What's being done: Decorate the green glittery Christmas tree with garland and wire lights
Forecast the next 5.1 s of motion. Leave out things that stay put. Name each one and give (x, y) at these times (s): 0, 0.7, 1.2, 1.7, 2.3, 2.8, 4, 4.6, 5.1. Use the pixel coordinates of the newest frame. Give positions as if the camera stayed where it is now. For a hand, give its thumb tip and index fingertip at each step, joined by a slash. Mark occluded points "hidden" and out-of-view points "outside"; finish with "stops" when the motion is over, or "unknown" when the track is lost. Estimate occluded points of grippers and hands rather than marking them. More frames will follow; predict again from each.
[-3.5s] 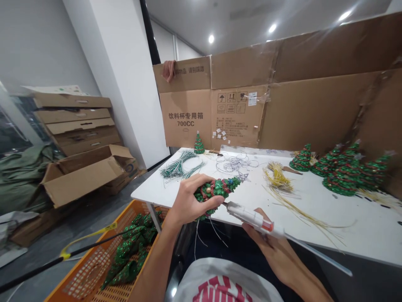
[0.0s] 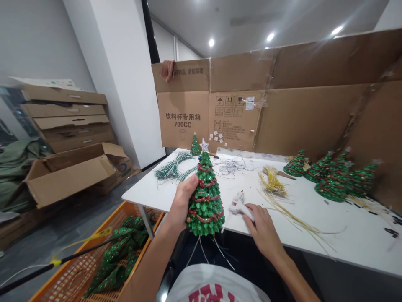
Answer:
green glittery Christmas tree with red garland: (205, 200) (210, 204) (212, 206) (212, 205) (208, 202) (210, 208) (241, 253) (244, 251) (240, 239)
white hot glue gun: (240, 207) (235, 200) stops
yellow wire light strand: hidden hidden (314, 229) (326, 234) hidden hidden (289, 222) (280, 212) (308, 217)
left hand: (197, 175)/(208, 183) (202, 179)/(210, 192) (206, 180)/(210, 194) (206, 179)/(209, 194) (202, 177)/(210, 189) (202, 180)/(214, 189) (242, 206)/(280, 252) (242, 204)/(266, 240) (238, 197)/(258, 222)
right hand: (246, 215)/(245, 207) (268, 211)/(265, 207) (318, 230)/(316, 230) (326, 214)/(324, 214) (248, 219)/(245, 207) (233, 228)/(226, 210) (297, 200)/(281, 209) (273, 217)/(263, 220) (267, 223)/(266, 230)

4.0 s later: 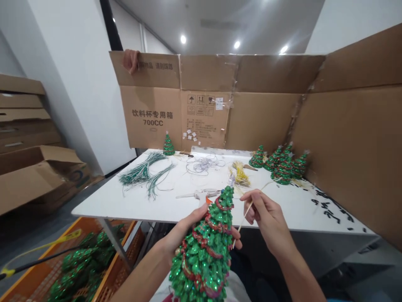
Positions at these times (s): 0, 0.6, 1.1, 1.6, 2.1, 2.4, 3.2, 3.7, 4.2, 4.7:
green glittery Christmas tree with red garland: (206, 248) (208, 246) (206, 235) (210, 236) (214, 237) (214, 237) (213, 232) stops
yellow wire light strand: (247, 211) (239, 203) (260, 203) (286, 241) (269, 251) (265, 252) (252, 264) (255, 275) (261, 255) (256, 257)
left hand: (207, 202)/(239, 238) (207, 200)/(228, 230) (203, 195)/(222, 215) (209, 203)/(215, 219) (215, 209)/(215, 223) (215, 209)/(216, 222) (217, 208)/(212, 219) (217, 208)/(213, 218) (218, 209)/(213, 219) (217, 205)/(215, 220)
right hand: (253, 190)/(242, 200) (234, 209)/(227, 212) (229, 215)/(230, 222) (238, 229)/(238, 237) (234, 233)/(230, 239) (233, 234)/(230, 239) (233, 237)/(224, 238) (237, 246)/(219, 236) (233, 248)/(231, 245) (234, 230)/(231, 231)

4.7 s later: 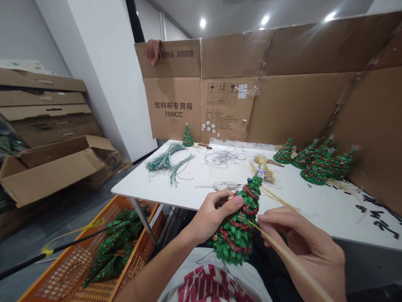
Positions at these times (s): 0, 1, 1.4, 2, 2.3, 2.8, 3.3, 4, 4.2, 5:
yellow wire light strand: (289, 256) (298, 244) (302, 221) (289, 231) (289, 222) (283, 223) (278, 217) (261, 216) (259, 219) (253, 224)
right hand: (261, 224)/(259, 225) (264, 232)/(260, 235) (277, 219)/(273, 218) (258, 222)/(267, 228) (268, 220)/(266, 220) (271, 221)/(267, 220) (267, 217)/(269, 214) (263, 217)/(258, 211) (264, 216)/(270, 214) (259, 228)/(258, 230)

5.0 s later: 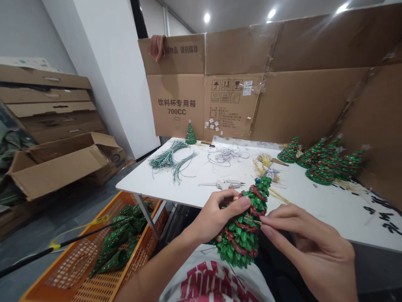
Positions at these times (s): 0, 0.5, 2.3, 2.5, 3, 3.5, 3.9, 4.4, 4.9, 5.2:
green glittery Christmas tree with red garland: (246, 225) (244, 222) (264, 211) (263, 211) (263, 207) (259, 209) (266, 206) (268, 207) stops
yellow wire light strand: (258, 222) (256, 221) (258, 246) (254, 243) (247, 242) (243, 243) (246, 238) (244, 240) (245, 235) (245, 234)
left hand: (251, 198)/(244, 212) (249, 195)/(245, 210) (258, 225)/(246, 216) (254, 223)/(246, 208) (241, 214)/(245, 219) (252, 219)/(250, 225) (250, 218)/(250, 228) (262, 221)/(252, 232) (263, 213)/(257, 221) (245, 204)/(248, 215)
right hand: (264, 226)/(264, 228) (262, 226)/(263, 229) (272, 199)/(269, 198) (272, 198)/(264, 197) (277, 199)/(276, 198) (270, 198)/(262, 198) (282, 195)/(272, 187) (293, 198)/(278, 189) (290, 200)/(278, 192) (291, 202)/(279, 193)

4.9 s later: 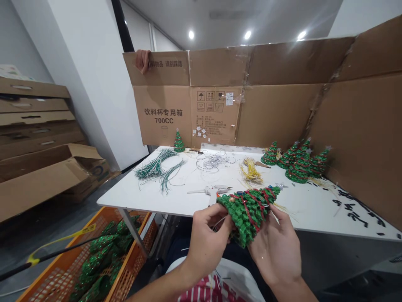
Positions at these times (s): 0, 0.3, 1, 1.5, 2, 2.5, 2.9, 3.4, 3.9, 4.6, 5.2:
green glittery Christmas tree with red garland: (249, 211) (249, 211) (249, 210) (250, 210) (246, 212) (244, 213) (245, 213) (245, 212) (246, 210) (249, 205) (216, 182)
yellow wire light strand: (230, 238) (229, 238) (229, 236) (230, 235) (231, 236) (228, 242) (228, 246) (226, 247) (229, 245) (223, 231) (200, 218)
left hand: (244, 215)/(240, 223) (228, 209)/(232, 218) (223, 209)/(233, 209) (225, 210)/(235, 206) (226, 211)/(235, 212) (228, 214)/(235, 212) (228, 216)/(238, 208) (228, 214)/(238, 206) (232, 217)/(240, 208) (229, 201)/(242, 205) (207, 181)/(213, 186)
right hand: (266, 201)/(257, 194) (268, 202)/(258, 196) (265, 200)/(259, 191) (267, 201)/(259, 189) (263, 202)/(256, 194) (258, 204)/(250, 197) (259, 206)/(253, 198) (260, 203)/(252, 192) (263, 205)/(253, 189) (265, 201)/(254, 186) (257, 185)/(244, 188)

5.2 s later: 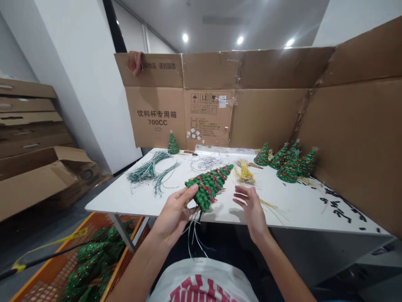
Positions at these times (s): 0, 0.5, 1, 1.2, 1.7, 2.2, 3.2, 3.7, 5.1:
green glittery Christmas tree with red garland: (209, 185) (167, 168) (167, 172) (181, 173) (193, 175) (201, 180) (200, 180) (200, 180) (210, 182)
white hot glue gun: (207, 196) (208, 197) (237, 199) (243, 202) (240, 209) (244, 213) (245, 212) (246, 211) (224, 205)
yellow wire light strand: (192, 221) (157, 202) hidden hidden hidden hidden hidden hidden hidden
left hand: (199, 184)/(206, 189) (163, 172)/(165, 173) (162, 177)/(163, 181) (175, 184)/(179, 183) (187, 199)/(191, 188) (190, 203)/(195, 192) (194, 205)/(196, 194) (194, 205)/(196, 193) (202, 199)/(206, 188)
right hand: (248, 187)/(236, 190) (200, 204)/(209, 200) (226, 204)/(229, 195) (232, 204)/(229, 199) (228, 210)/(221, 215) (231, 213)/(223, 220) (229, 213)/(226, 220) (229, 213)/(226, 221) (223, 206)/(222, 203)

